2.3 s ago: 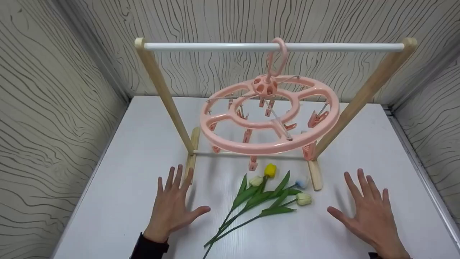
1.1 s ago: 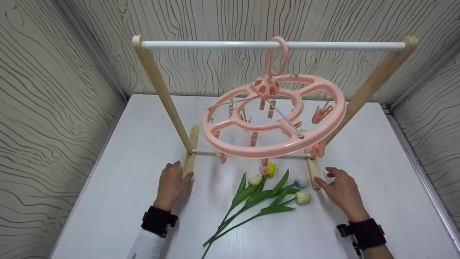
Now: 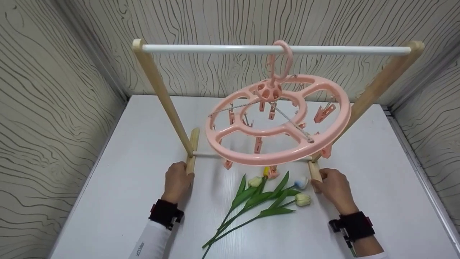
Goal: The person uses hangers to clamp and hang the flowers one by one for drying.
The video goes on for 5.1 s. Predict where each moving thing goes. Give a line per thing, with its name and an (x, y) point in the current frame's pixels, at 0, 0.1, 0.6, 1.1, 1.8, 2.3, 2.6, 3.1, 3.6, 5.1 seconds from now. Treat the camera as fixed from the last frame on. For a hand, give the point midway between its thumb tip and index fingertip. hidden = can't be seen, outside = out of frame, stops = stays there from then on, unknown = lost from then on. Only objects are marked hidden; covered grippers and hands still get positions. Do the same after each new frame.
wooden rack with white rails: (268, 50) (271, 51) (276, 55) (281, 59) stops
pink round clip hanger: (276, 115) (277, 116) (280, 122) (284, 124) stops
white tulip: (264, 214) (264, 214) (264, 214) (264, 214) (264, 214) (264, 214) (264, 214) (263, 215) (266, 215) (255, 204)
left hand: (196, 179) (197, 180) (199, 183) (200, 185) (202, 187) (210, 196) (213, 200) (214, 205) (211, 202) (241, 204)
right hand: (320, 184) (321, 185) (325, 188) (327, 192) (328, 190) (296, 202) (283, 214) (278, 219) (281, 217) (271, 217)

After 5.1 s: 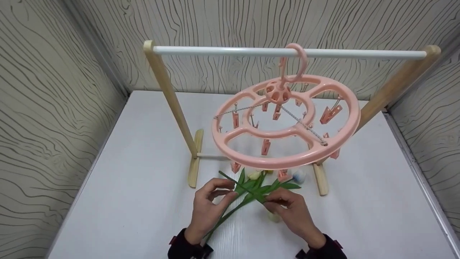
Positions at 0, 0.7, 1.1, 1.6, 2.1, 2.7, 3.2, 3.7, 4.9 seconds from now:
white tulip: (254, 196) (246, 196) (242, 194) (227, 191) (221, 186) (219, 180) (217, 180) (221, 174) (228, 171)
left hand: (241, 194) (243, 193) (238, 192) (226, 187) (221, 183) (218, 179) (217, 177) (222, 174) (230, 170)
right hand: (270, 208) (260, 209) (256, 207) (249, 188) (240, 170) (231, 164) (230, 169) stops

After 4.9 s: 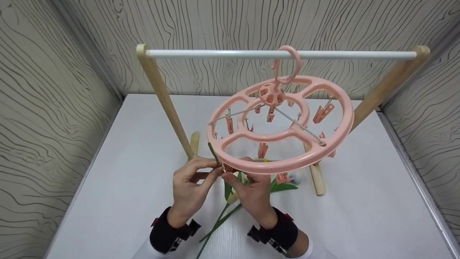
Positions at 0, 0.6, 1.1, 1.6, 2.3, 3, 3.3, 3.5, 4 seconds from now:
white tulip: (224, 174) (222, 173) (216, 165) (214, 164) (213, 163) (225, 161) stops
blue tulip: (275, 187) (275, 187) (275, 187) (275, 187) (263, 199) (270, 200) stops
left hand: (227, 173) (221, 170) (216, 166) (212, 163) (212, 163) (215, 163) (216, 165) (216, 167) (224, 183)
right hand: (229, 174) (239, 188) (261, 200) (273, 201) (275, 201) (282, 202) (284, 205) (285, 206) (279, 210)

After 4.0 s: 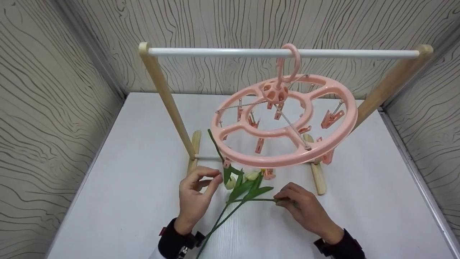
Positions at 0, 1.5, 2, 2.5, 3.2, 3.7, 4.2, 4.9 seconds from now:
blue tulip: (274, 201) hidden (249, 211) (244, 205) (247, 201) (242, 199) (244, 194) (252, 193)
left hand: (225, 182) (256, 192) (251, 190) (249, 187) (247, 186) (246, 185) (249, 181) (254, 180)
right hand: (280, 209) (266, 206) (279, 193) (285, 175) (276, 173) (274, 175) (271, 177) (266, 179)

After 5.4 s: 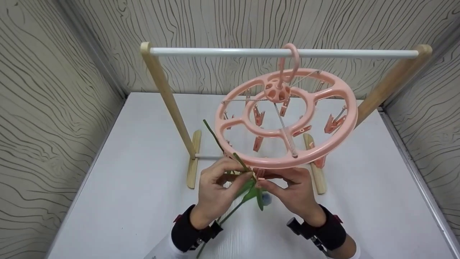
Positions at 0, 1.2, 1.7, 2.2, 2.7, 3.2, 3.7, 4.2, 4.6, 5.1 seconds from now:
blue tulip: (256, 181) (239, 170) (231, 161) (226, 159) (224, 155) (224, 154) (223, 153) (223, 153) (225, 147) (225, 147)
yellow tulip: (245, 200) (245, 200) (245, 200) (245, 200) (248, 201) (255, 208) (262, 212) (269, 210) (271, 205) (274, 200)
left hand: (256, 178) (236, 167) (229, 161) (223, 158) (220, 154) (220, 153) (218, 150) (219, 149) (220, 149) (226, 165)
right hand: (265, 181) (266, 188) (263, 197) (256, 204) (256, 205) (265, 210) (272, 216) (277, 218) (279, 214) (281, 209)

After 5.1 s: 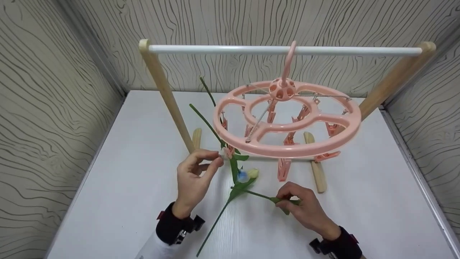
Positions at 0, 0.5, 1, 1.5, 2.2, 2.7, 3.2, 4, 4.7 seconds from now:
yellow tulip: (274, 200) (270, 196) (266, 195) (266, 196) (261, 194) (260, 192) (259, 191) (258, 186) (260, 180)
left hand: (225, 164) (244, 183) (258, 187) (262, 189) (259, 187) (257, 186) (257, 185) (256, 179) (259, 172)
right hand: (281, 208) (278, 205) (273, 204) (272, 205) (286, 193) (294, 173) (291, 168) (283, 166) (272, 169)

